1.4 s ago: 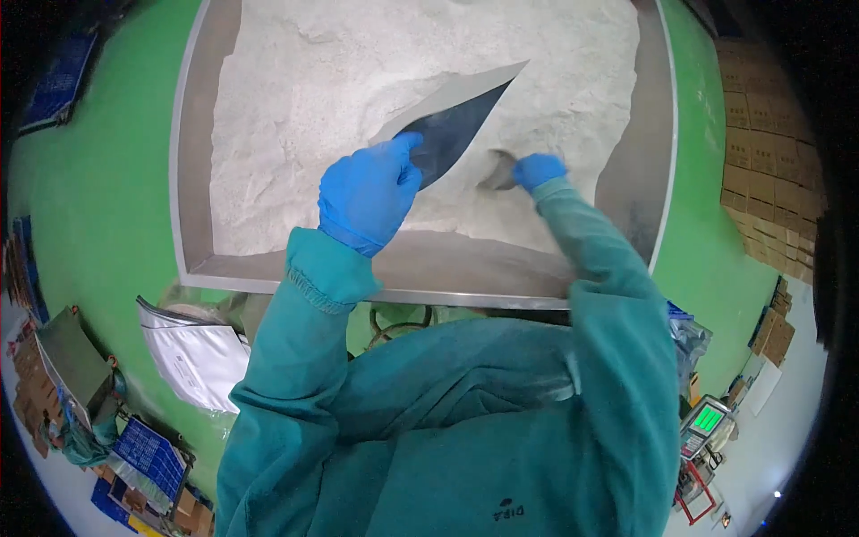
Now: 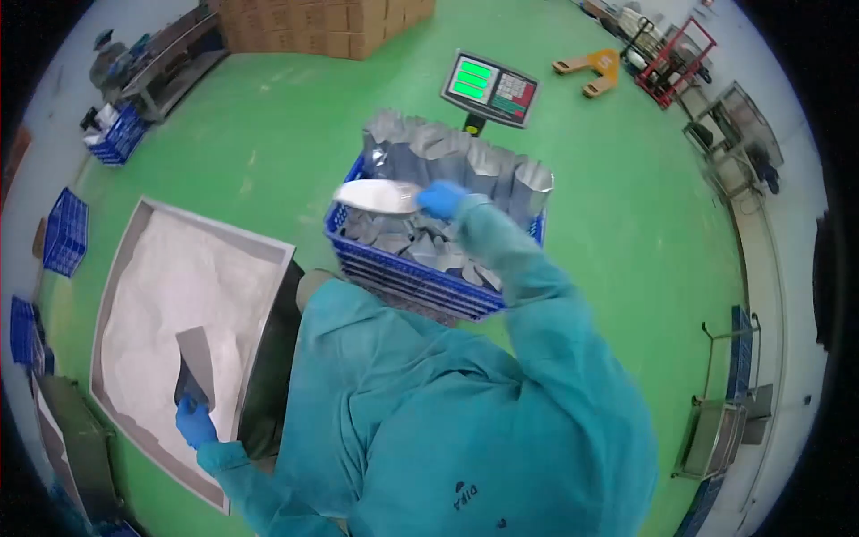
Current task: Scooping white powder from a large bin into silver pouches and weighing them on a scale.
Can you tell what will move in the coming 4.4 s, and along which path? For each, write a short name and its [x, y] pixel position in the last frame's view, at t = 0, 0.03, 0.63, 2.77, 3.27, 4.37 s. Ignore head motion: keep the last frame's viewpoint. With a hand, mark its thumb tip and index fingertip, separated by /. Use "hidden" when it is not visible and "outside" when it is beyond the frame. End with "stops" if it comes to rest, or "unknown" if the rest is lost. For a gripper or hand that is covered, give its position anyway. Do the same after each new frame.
metal scoop: [378, 196] [418, 190] hidden [188, 314] [234, 339] [236, 351]
silver pouch: [195, 368] [196, 355] [197, 365] [239, 367] [222, 361] [225, 366]
left hand: [200, 393]/[188, 383] [199, 390]/[188, 380] [194, 397]/[185, 387] [234, 384]/[236, 383] [225, 375]/[217, 366] [235, 374]/[226, 364]
right hand: [412, 204]/[419, 206] [452, 200]/[458, 202] [577, 171]/[584, 175] [199, 321]/[200, 308] [233, 309]/[240, 305] [236, 336]/[241, 330]

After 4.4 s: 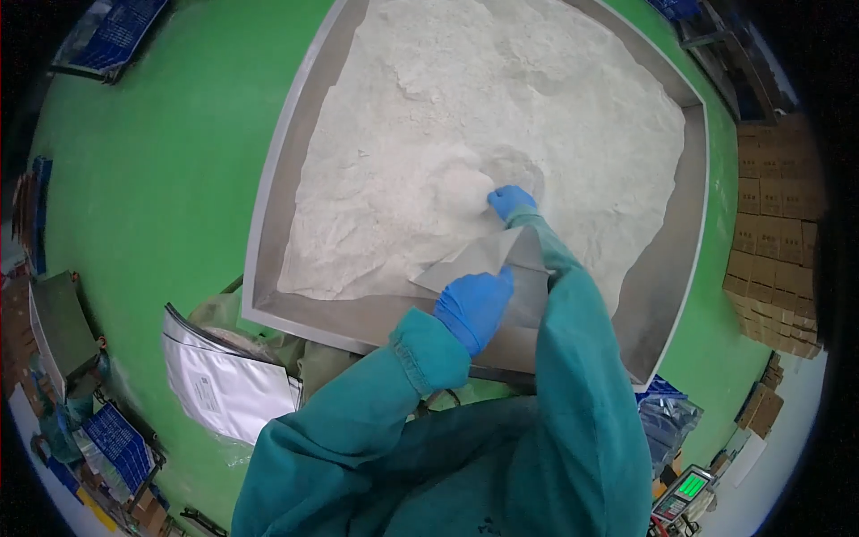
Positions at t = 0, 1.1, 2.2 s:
silver pouch: [499, 271] [493, 248] [663, 440]
left hand: [494, 299]/[502, 270] [482, 259]/[482, 255] [523, 454]/[565, 414]
right hand: [490, 198]/[495, 200] [525, 236]/[536, 231] [664, 461]/[664, 447]

